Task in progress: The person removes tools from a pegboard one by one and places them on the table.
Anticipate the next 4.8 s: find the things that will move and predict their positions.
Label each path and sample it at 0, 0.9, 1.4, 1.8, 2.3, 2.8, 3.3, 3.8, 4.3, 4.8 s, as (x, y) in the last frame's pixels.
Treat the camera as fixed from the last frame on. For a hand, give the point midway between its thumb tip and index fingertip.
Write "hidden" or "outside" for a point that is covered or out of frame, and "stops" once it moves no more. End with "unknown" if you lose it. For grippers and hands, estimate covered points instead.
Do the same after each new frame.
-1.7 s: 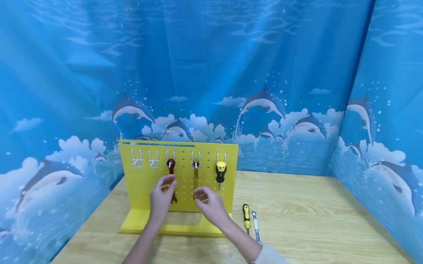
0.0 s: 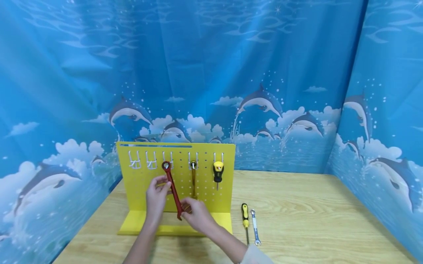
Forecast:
red combination wrench: (174, 191) (183, 193) (201, 195) (216, 199) (233, 202) (243, 203) (250, 204) (254, 206) (257, 208) (260, 211)
left hand: (168, 180) (178, 183) (197, 186) (213, 189) (230, 190) (241, 190) (246, 187) (250, 186) (253, 183) (256, 185)
right hand: (178, 210) (190, 214) (205, 219) (219, 223) (232, 225) (243, 227) (250, 228) (255, 229) (259, 230) (263, 234)

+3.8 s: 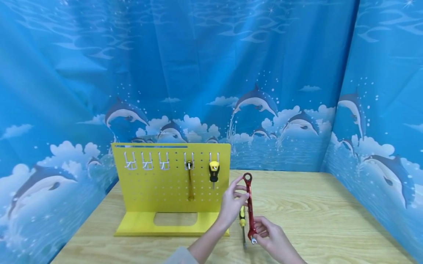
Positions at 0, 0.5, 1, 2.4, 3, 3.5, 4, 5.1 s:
red combination wrench: (250, 205) (252, 207) (255, 210) (259, 216) (260, 218) (260, 220) (261, 222) (260, 224)
left hand: (246, 185) (248, 182) (252, 184) (254, 192) (255, 194) (256, 197) (255, 200) (255, 205)
right hand: (251, 228) (254, 229) (259, 232) (261, 237) stops

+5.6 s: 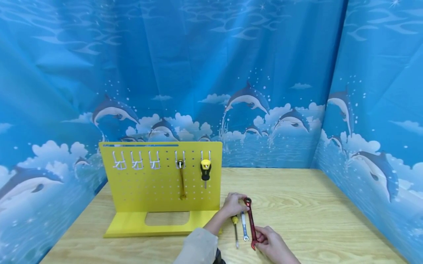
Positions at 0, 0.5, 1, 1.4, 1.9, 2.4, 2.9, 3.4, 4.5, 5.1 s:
left hand: (248, 203) (248, 203) (248, 204) (248, 203) (249, 201) (244, 197) (212, 190) (180, 177) stops
right hand: (254, 237) (254, 237) (254, 237) (254, 236) (258, 228) (257, 212) (228, 202) (194, 200) (187, 205) (188, 209)

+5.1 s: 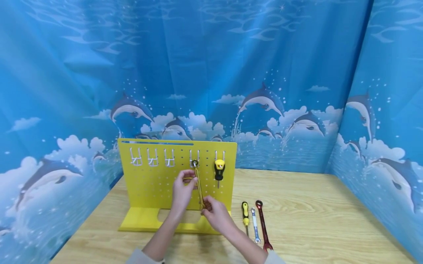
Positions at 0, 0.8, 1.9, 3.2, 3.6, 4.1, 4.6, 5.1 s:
gold combination wrench: (199, 186) (203, 192) (225, 195) (248, 199) (254, 202) (261, 204) (267, 207) (270, 213)
left hand: (195, 176) (199, 181) (223, 184) (247, 184) (252, 180) (258, 181) (265, 186) (267, 193)
right hand: (201, 207) (205, 215) (224, 217) (246, 223) (253, 225) (260, 228) (268, 231) (273, 238)

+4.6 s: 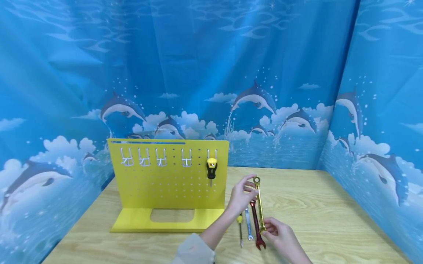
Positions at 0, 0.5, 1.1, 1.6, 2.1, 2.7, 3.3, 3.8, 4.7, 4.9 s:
gold combination wrench: (260, 205) (266, 211) (269, 215) (268, 217) (268, 219) (268, 220) (269, 221) (269, 223) stops
left hand: (257, 184) (259, 191) (260, 196) (260, 198) (261, 201) (262, 204) stops
right hand: (261, 228) (265, 234) (267, 237) (268, 237) stops

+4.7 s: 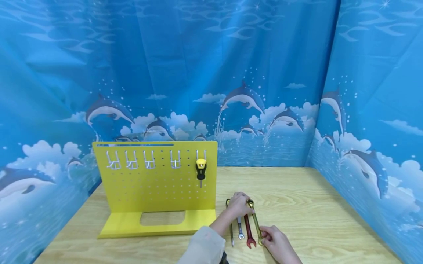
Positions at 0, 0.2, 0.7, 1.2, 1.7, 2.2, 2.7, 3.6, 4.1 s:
stubby yellow and black screwdriver: (201, 170) (201, 170) (201, 170) (201, 170) (201, 170) (202, 170) (202, 171) (205, 174) (213, 176)
left hand: (252, 205) (253, 203) (247, 191) (231, 184) (200, 171) (201, 166) (201, 166) (204, 169) (212, 173)
right hand: (261, 236) (261, 234) (259, 222) (235, 203) (211, 191) (201, 190) (201, 188) (205, 195) (212, 197)

